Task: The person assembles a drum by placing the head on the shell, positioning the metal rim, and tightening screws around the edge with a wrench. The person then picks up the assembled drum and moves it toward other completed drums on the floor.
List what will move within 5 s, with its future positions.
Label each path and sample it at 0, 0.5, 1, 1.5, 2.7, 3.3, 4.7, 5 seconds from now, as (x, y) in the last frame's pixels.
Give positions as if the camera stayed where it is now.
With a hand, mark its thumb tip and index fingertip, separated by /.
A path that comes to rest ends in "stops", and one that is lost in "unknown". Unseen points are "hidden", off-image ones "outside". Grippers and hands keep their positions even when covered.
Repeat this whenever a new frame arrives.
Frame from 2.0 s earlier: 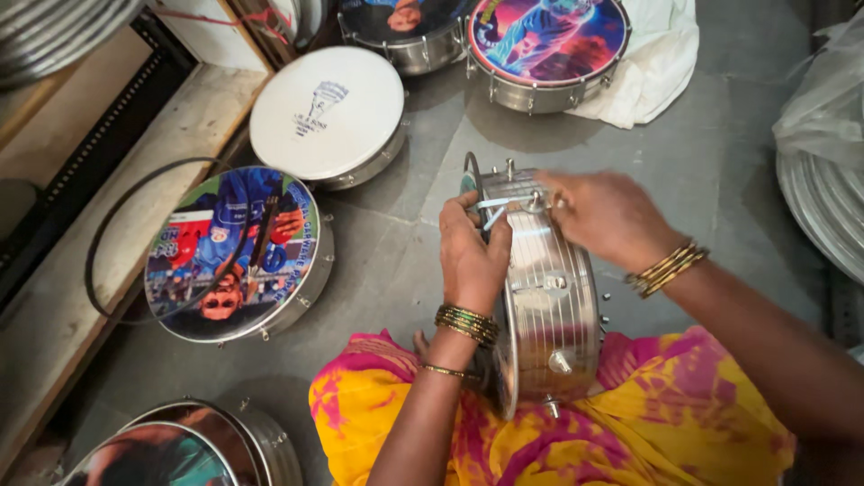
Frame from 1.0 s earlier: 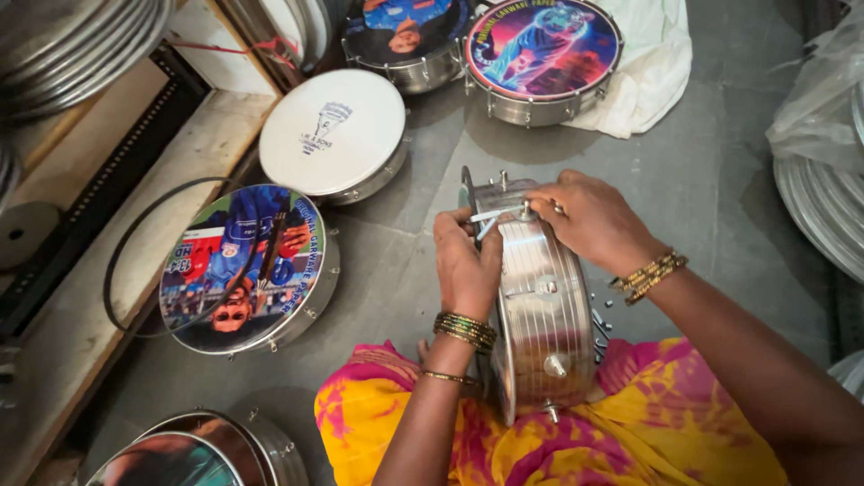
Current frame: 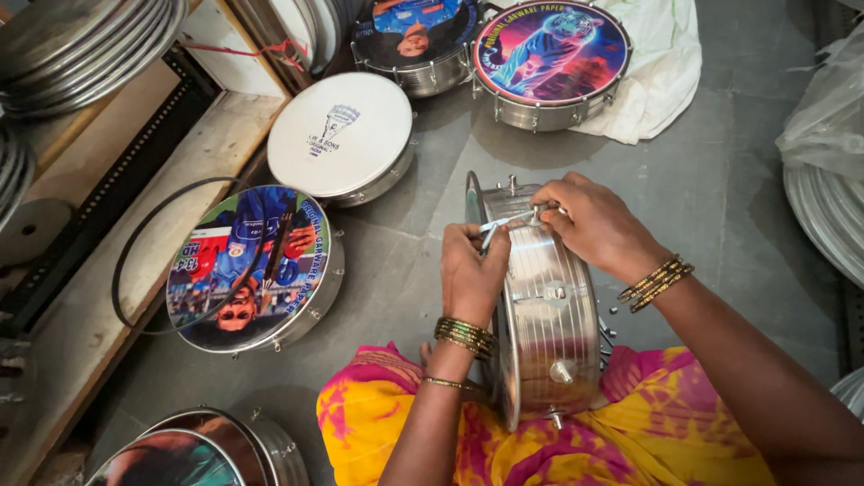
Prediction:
steel drum shell: (547, 305) (545, 305) (548, 307) (559, 310) (551, 305) (563, 319) (529, 308) (538, 303)
small steel wrench: (553, 208) (557, 210) (564, 207) (577, 211) (619, 232) hidden hidden (665, 326)
steel hook bolt: (489, 235) (492, 225) (454, 217) (486, 226) (483, 226) (494, 226) (464, 233) (490, 220)
steel hook bolt: (508, 219) (514, 217) (514, 213) (527, 215) (569, 184) (512, 212) hidden hidden
left hand: (504, 230)/(479, 236) (487, 234)/(484, 245) (487, 226)/(481, 234) (527, 234)/(502, 227) (515, 238)/(494, 214) (527, 243)/(505, 217) (491, 243)/(470, 223) (515, 239)/(500, 224)
right hand: (546, 216)/(538, 200) (545, 217)/(534, 200) (551, 221)/(552, 203) (566, 220)/(569, 202) (587, 166)/(576, 150) (518, 196)/(504, 177) (581, 267)/(573, 270) (608, 315)/(576, 316)

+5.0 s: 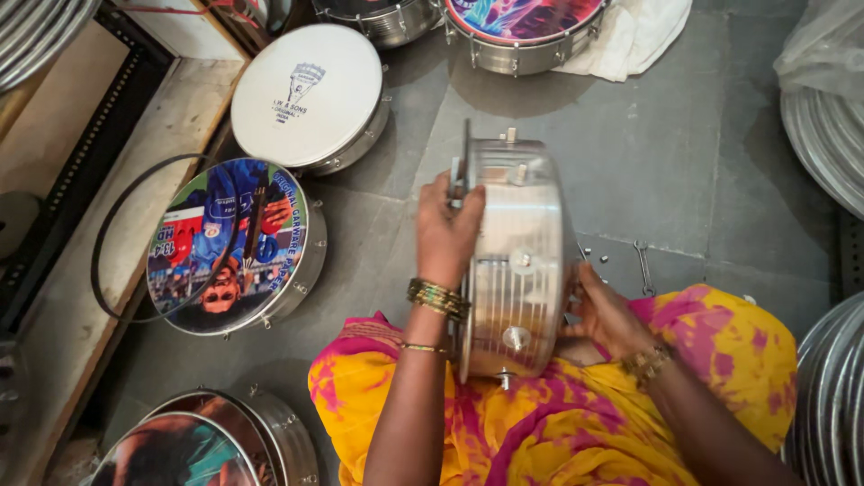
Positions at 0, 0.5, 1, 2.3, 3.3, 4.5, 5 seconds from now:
steel drum shell: (513, 259) (543, 247) (459, 222) (478, 243) (466, 222) hidden (493, 230)
drum head printed with a bearded man in sunglasses: (466, 257) (470, 221) (454, 204) (477, 232) (466, 216) (413, 219) (307, 166)
thin dark metal rim: (460, 246) (475, 221) (458, 195) (484, 222) (467, 209) (412, 220) (307, 166)
steel hook bolt: (454, 175) (542, 167) (544, 212) hidden hidden hidden hidden
left hand: (481, 194)/(466, 179) (548, 194)/(532, 159) (537, 222)/(532, 196) (564, 259)/(556, 223) (374, 249)/(362, 234) (326, 296)/(319, 284) (290, 278)/(294, 262)
right hand: (587, 264)/(556, 268) (568, 268)/(544, 266) (557, 242)/(523, 244) (574, 241)/(567, 233) (566, 187)/(566, 191) (594, 199)/(594, 198) (570, 227)/(578, 237)

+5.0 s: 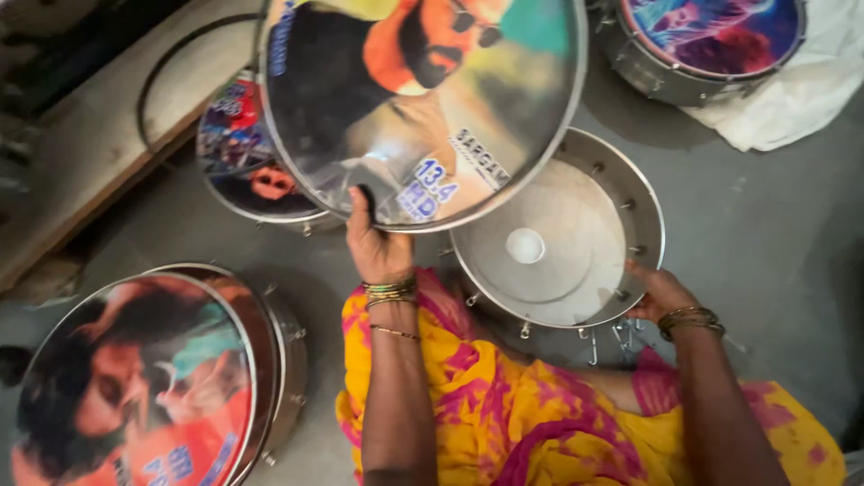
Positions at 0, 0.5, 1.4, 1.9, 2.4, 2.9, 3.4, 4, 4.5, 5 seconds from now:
steel drum shell: (556, 229) (573, 146) (612, 155) stops
drum head printed with a bearded man in sunglasses: (421, 81) (369, 71) (395, 120) (391, 136) (381, 159) (384, 139) (391, 125) (394, 127) (395, 133) (402, 129)
thin dark metal rim: (421, 81) (367, 71) (393, 120) (388, 135) (378, 158) (380, 139) (389, 125) (391, 126) (392, 133) (398, 129)
bunch of steel hook bolts: (624, 337) (624, 337) (624, 337) (624, 337) (624, 337) (624, 337) (624, 337) (603, 273) (577, 281) (576, 282)
left hand: (352, 195)/(360, 179) (337, 173)/(345, 164) (354, 172)/(362, 161) (356, 175)/(366, 165) (361, 178)/(372, 172) (358, 170)/(370, 163) (361, 166)/(374, 158) (365, 166)/(377, 158) (369, 170)/(380, 162) (370, 171)/(384, 162)
right hand: (626, 258)/(622, 269) (638, 197)/(625, 209) (646, 320)/(673, 327) (611, 366)/(633, 361) (651, 351)/(664, 349) (588, 352)/(607, 359) (646, 296)/(655, 316) (592, 260)/(629, 258) (572, 307)/(588, 277) (577, 298)/(592, 284)

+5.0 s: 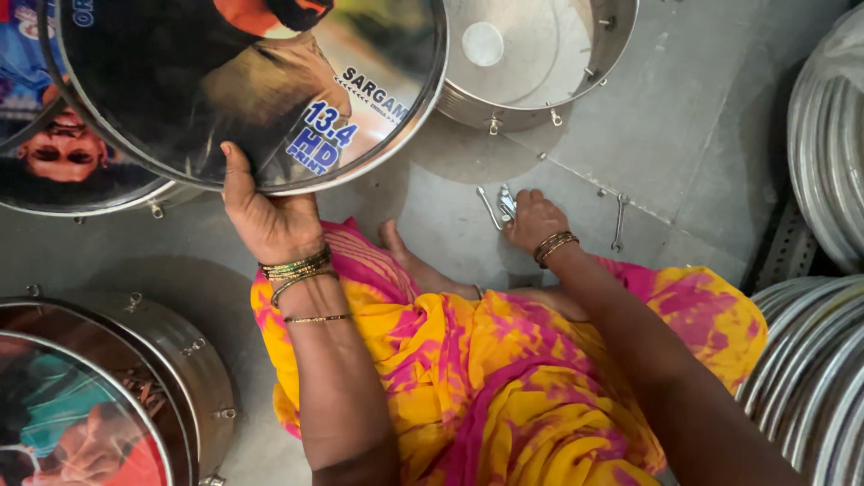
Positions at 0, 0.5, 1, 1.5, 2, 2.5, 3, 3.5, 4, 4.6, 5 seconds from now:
drum head printed with a bearded man in sunglasses: (251, 68) (252, 65) (233, 60) (228, 56) (244, 55) (240, 62) (241, 74) (245, 79) (242, 76) (255, 75) (254, 75)
thin dark metal rim: (244, 68) (246, 65) (226, 61) (221, 56) (238, 55) (232, 62) (234, 75) (237, 79) (235, 77) (248, 75) (247, 75)
bunch of steel hook bolts: (508, 205) (506, 206) (519, 185) (526, 45) (479, 58) stops
few steel hook bolts: hidden hidden (484, 212) (484, 212) (484, 212) (484, 212) (470, 212) (472, 220) (541, 43) (479, 54) (479, 54)
pair of steel hook bolts: hidden hidden hidden (524, 239) (524, 239) (524, 239) (524, 239) (524, 239) (524, 239) (521, 235) (455, 229)
left hand: (224, 144)/(241, 123) (226, 146)/(237, 123) (211, 148)/(222, 125) (205, 146)/(215, 124) (220, 146)/(230, 124) (211, 156)/(220, 132) (216, 152)/(227, 134) (220, 161)/(232, 146) (220, 159)/(230, 142) (227, 148)/(238, 131) (226, 151)/(238, 134)
right hand: (512, 223)/(524, 204) (514, 226)/(522, 209) (524, 206)/(529, 200) (519, 64)/(531, 55) (628, 164)/(632, 159) (531, 160)/(536, 156) (465, 226)/(479, 199) (473, 230)/(480, 215) (543, 59)/(555, 40) (526, 260)/(544, 228) (451, 244)/(466, 225)

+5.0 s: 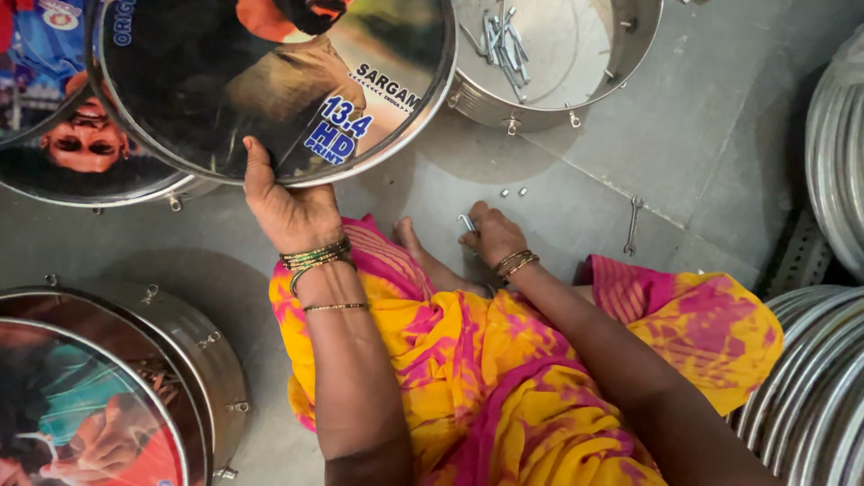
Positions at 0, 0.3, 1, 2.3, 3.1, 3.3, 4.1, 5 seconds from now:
steel drum shell: (551, 54) (551, 54) (551, 54) (551, 54) (523, 16) (528, 57) (508, 155) (524, 146)
drum head printed with a bearded man in sunglasses: (277, 65) (273, 66) (271, 72) (269, 68) (326, 44) (385, 56) (516, 154) (528, 142)
thin dark metal rim: (270, 65) (267, 66) (264, 73) (262, 69) (318, 44) (381, 50) (514, 153) (526, 139)
pair of steel hook bolts: (467, 224) (468, 224) (559, 58) (509, 58) hidden hidden hidden hidden
left hand: (248, 142)/(259, 125) (249, 145)/(258, 126) (244, 148)/(257, 132) (245, 150)/(257, 132) (272, 139)/(289, 135) (310, 136)/(324, 132) (399, 167)/(372, 159) (411, 141)/(373, 147)
right hand: (463, 239)/(478, 221) (473, 241)/(477, 224) (577, 70)/(597, 46) (509, 167)/(507, 146) (548, 121)/(545, 116) (540, 164)/(542, 149) (582, 211)/(559, 205) (579, 184)/(554, 176)

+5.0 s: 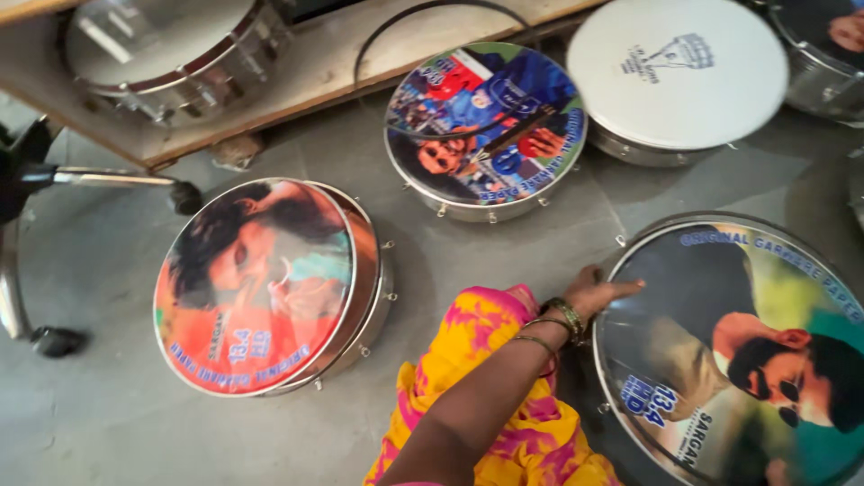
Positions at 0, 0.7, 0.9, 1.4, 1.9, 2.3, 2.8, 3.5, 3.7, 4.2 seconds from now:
steel drum shell: (729, 362) (722, 323) (726, 260) (640, 71) (614, 31) (622, 18) stops
drum head printed with a bearded man in sunglasses: (740, 358) (731, 320) (738, 247) (652, 49) (624, 4) outside stops
thin dark metal rim: (740, 354) (731, 317) (738, 244) (652, 46) (624, 3) outside stops
left hand: (639, 284)/(597, 273) (623, 268)/(596, 224) (612, 214)/(581, 174) (551, 43)/(543, 30) (535, 5)/(526, 8) (537, 32)/(494, 28) (727, 329)/(720, 312) (683, 321)/(681, 311) (687, 325)/(683, 315) (691, 329)/(687, 321)
right hand: (766, 434)/(739, 413) (786, 403)/(774, 379) (817, 347)/(809, 320) (747, 102)/(739, 91) (762, 41)/(720, 59) (712, 252)/(698, 245) (762, 325)/(782, 325) outside outside (832, 245)/(852, 241)

